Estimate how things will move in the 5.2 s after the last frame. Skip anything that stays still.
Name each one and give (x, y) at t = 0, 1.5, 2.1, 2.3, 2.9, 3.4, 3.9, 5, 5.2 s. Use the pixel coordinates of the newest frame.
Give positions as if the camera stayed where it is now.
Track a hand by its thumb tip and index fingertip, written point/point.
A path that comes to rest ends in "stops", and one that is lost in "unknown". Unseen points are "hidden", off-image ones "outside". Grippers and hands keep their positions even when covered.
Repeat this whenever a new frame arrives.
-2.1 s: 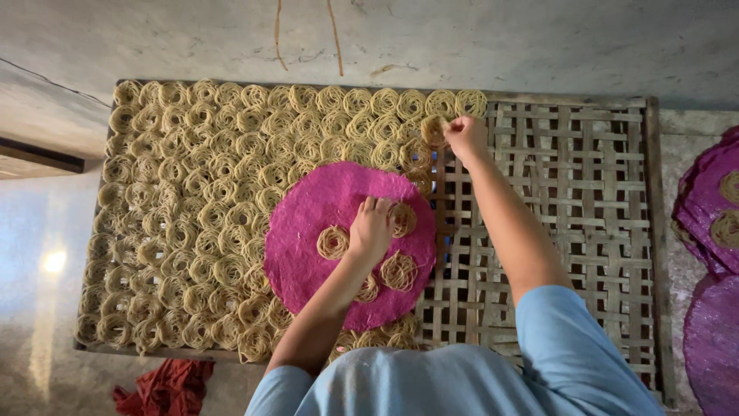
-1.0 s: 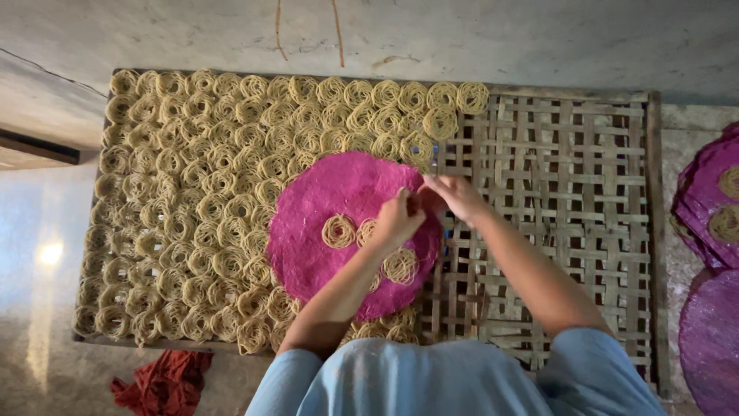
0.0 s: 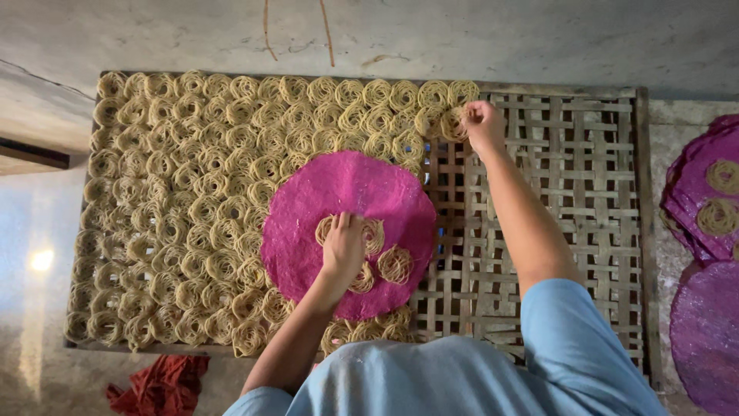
yellow noodle coil: (367, 236) (432, 150) stops
yellow noodle coil: (395, 265) (394, 264) (477, 186) (459, 148) stops
yellow noodle coil: (329, 231) (329, 231) (329, 231) (335, 230) (389, 230) (440, 181) (432, 176) stops
yellow noodle coil: (359, 276) (359, 276) (359, 276) (359, 276) (359, 276) (359, 276) (359, 276) (470, 201) (457, 173)
left hand: (361, 234)/(360, 221) (402, 261)/(399, 252) (358, 230)/(358, 212) (331, 239)/(317, 216) (390, 235)/(383, 219) (425, 177)/(423, 170) (373, 247)/(371, 221) (430, 277)/(431, 260) (410, 285)/(412, 267)
right hand: (462, 110)/(465, 100) (438, 181)/(442, 176) (477, 180)/(475, 171) (459, 139)/(461, 129) (401, 220)/(395, 222) (441, 176)/(442, 171) (415, 212)/(417, 201) (474, 191)/(472, 184) (463, 164)/(464, 153)

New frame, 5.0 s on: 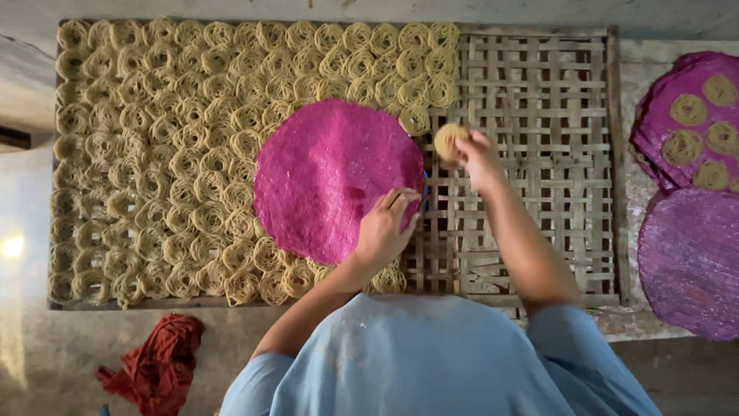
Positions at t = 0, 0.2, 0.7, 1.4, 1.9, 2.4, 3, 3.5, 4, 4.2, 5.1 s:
round magenta plastic sheet: (338, 183) (338, 183) (338, 183) (338, 183) (328, 177) (490, 181) (612, 249) (610, 250) outside outside outside
round pale purple plastic sheet: (695, 263) (695, 263) (695, 263) (695, 263) (695, 263) (695, 263) (695, 263) (697, 198) hidden hidden hidden
yellow noodle coil: (450, 142) (437, 116) stops
left hand: (415, 217)/(415, 200) (395, 227)/(397, 209) (367, 237)/(368, 218) (362, 219)/(353, 205) (382, 200)/(378, 193) (562, 248)/(559, 228) (619, 301)/(623, 280) (653, 259)/(652, 240) (622, 167)/(604, 153) (626, 154)/(592, 140) (666, 128)/(646, 101)
right hand: (454, 138)/(452, 132) (442, 113)/(443, 102) (400, 144)/(412, 137) (405, 151)/(407, 145) (527, 236)/(528, 238) (596, 251)/(589, 224) (705, 275)/(738, 275) (713, 268)/(711, 261) outside outside (725, 142)/(722, 128)

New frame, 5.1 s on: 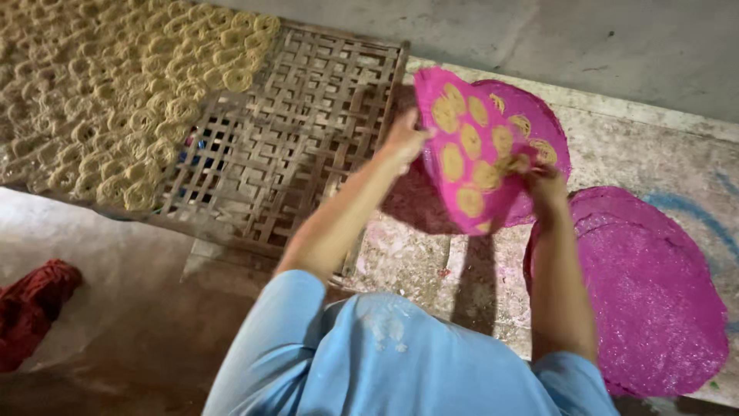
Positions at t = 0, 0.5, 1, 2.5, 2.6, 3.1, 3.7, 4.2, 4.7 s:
round magenta plastic sheet: (473, 150) (289, 197) (308, 202) (286, 195) stops
yellow noodle coil: hidden (278, 154) (334, 157) (217, 105) stops
yellow noodle coil: hidden (217, 160) (217, 160) (271, 158) (276, 162) (293, 127) (244, 110) stops
yellow noodle coil: hidden (249, 197) (249, 197) (249, 197) (260, 195) (254, 203) (187, 142) (221, 132) (225, 131)
left hand: (434, 129)/(427, 107) (245, 189)/(241, 174) (272, 222)/(265, 192) (272, 204)/(280, 191) (281, 209)/(287, 195) (276, 209)/(287, 202) (217, 156)/(224, 148) (233, 141)/(239, 134) (244, 165)/(254, 158)
right hand: (519, 167)/(519, 155) (364, 191)/(369, 177) (330, 170)/(335, 160) (312, 190)/(313, 183) (317, 196)/(315, 189) (330, 132)/(330, 130) (267, 116)/(272, 113) (252, 147)/(258, 141) (297, 170)/(302, 157)

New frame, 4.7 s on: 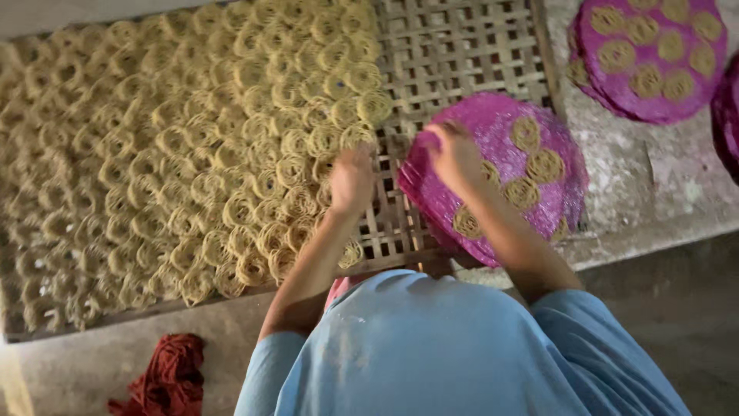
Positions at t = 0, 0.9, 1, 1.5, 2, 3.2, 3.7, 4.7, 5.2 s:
yellow noodle coil: (485, 177) (369, 164) (358, 163) stops
yellow noodle coil: (468, 221) (468, 221) (468, 221) (468, 224) (392, 220) (359, 193) stops
yellow noodle coil: (521, 194) (521, 194) (521, 194) (521, 194) (521, 194) (549, 188) (388, 222) (364, 220) (364, 220)
yellow noodle coil: (514, 234) (514, 234) (514, 234) (514, 234) (514, 234) (514, 234) (514, 234) (512, 232) (427, 237)
left hand: (372, 165)/(372, 153) (318, 173)/(321, 156) (314, 184)/(317, 169) (419, 235)/(435, 207) (350, 191)/(354, 175) (442, 245)/(461, 228) (374, 220)/(373, 207) (447, 254)/(461, 239) (397, 241)/(402, 223)
right hand: (431, 146)/(431, 130) (373, 164)/(370, 159) (368, 173)/(364, 164) (472, 222)/(469, 204) (398, 214)/(396, 208) (565, 182)/(557, 177) (400, 213)/(396, 200) (509, 232)/(516, 230) (442, 234)/(440, 220)

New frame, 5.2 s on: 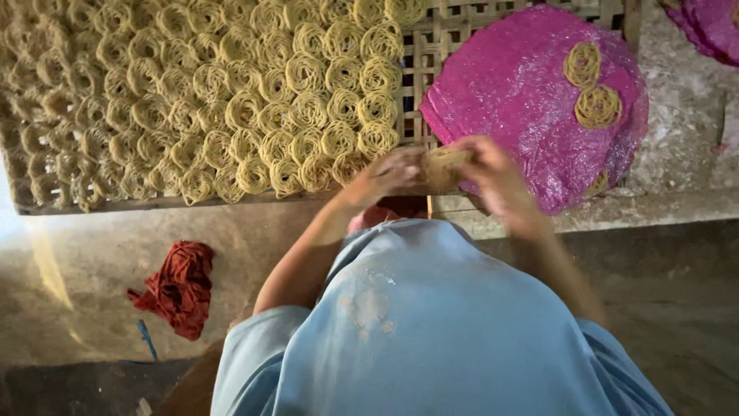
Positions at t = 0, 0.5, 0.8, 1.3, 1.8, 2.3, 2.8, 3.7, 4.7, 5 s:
round magenta plastic sheet: (531, 110) (531, 110) (531, 110) (531, 110) (531, 110) (531, 110) (531, 110) (531, 110) (526, 113) (573, 106)
yellow noodle coil: (445, 169) (382, 168) stops
yellow noodle coil: (582, 65) (582, 65) (585, 61) (648, 25) (416, 40) (403, 2) (420, 38) stops
yellow noodle coil: (598, 107) (598, 107) (598, 107) (598, 107) (598, 107) (598, 107) (598, 107) (460, 80) (412, 68) (412, 68)
left hand: (410, 170)/(420, 152) (360, 166)/(359, 153) (445, 179)/(458, 159) (461, 189)/(479, 173) (438, 175)/(450, 157) (383, 66)/(386, 40) (394, 74)/(400, 54) (418, 91)/(421, 76) (423, 134)/(419, 110) (446, 153)/(455, 131)
right hand: (461, 168)/(462, 154) (413, 165)/(402, 141) (543, 81)/(564, 71) (657, 7)/(645, 8) (417, 44)/(420, 28) (409, 2)/outside (487, 40)/(505, 21) (470, 85)/(470, 68) (452, 128)/(454, 124) (648, 103)/(654, 94)

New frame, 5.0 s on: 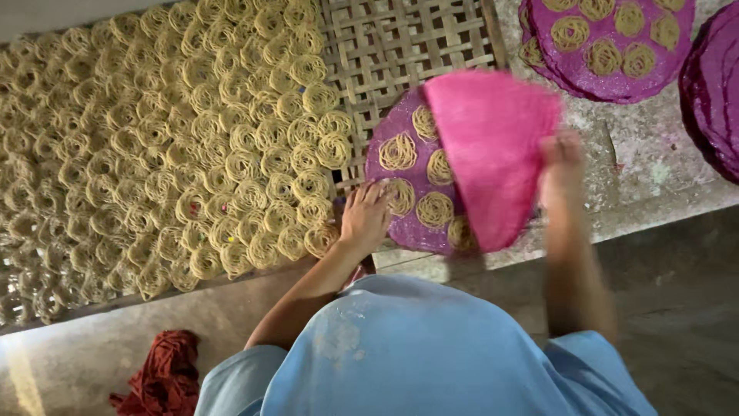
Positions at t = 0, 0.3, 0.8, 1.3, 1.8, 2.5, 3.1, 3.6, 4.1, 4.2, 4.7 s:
round magenta plastic sheet: (491, 153) (642, 115) (630, 118) stops
yellow noodle coil: (440, 168) (440, 168) (440, 165) (426, 221) (351, 178) (342, 175) stops
yellow noodle coil: (397, 153) (397, 153) (397, 153) (397, 153) (397, 153) (399, 161) (443, 114) (343, 204) stops
yellow noodle coil: (397, 196) (397, 196) (397, 196) (397, 196) (397, 196) (397, 196) (397, 196) (397, 196) (400, 210) (399, 211) (345, 224)
left hand: (387, 211)/(391, 190) (381, 194)/(383, 180) (420, 167)/(421, 151) (416, 212)/(412, 198) (356, 228)/(351, 212) (389, 213)/(389, 198) (383, 207)/(391, 192) (323, 212)/(322, 200) (376, 204)/(389, 177) (376, 197)/(389, 178) (327, 169)/(342, 150)
right hand: (548, 142)/(550, 134) outside (470, 163)/(464, 152) (462, 169)/(464, 158) (360, 176)/(357, 170) (399, 175)/(402, 164) (454, 94)/(454, 99) (357, 196)/(347, 182) (411, 198)/(412, 189) (407, 203)/(407, 194) (362, 237)/(353, 227)

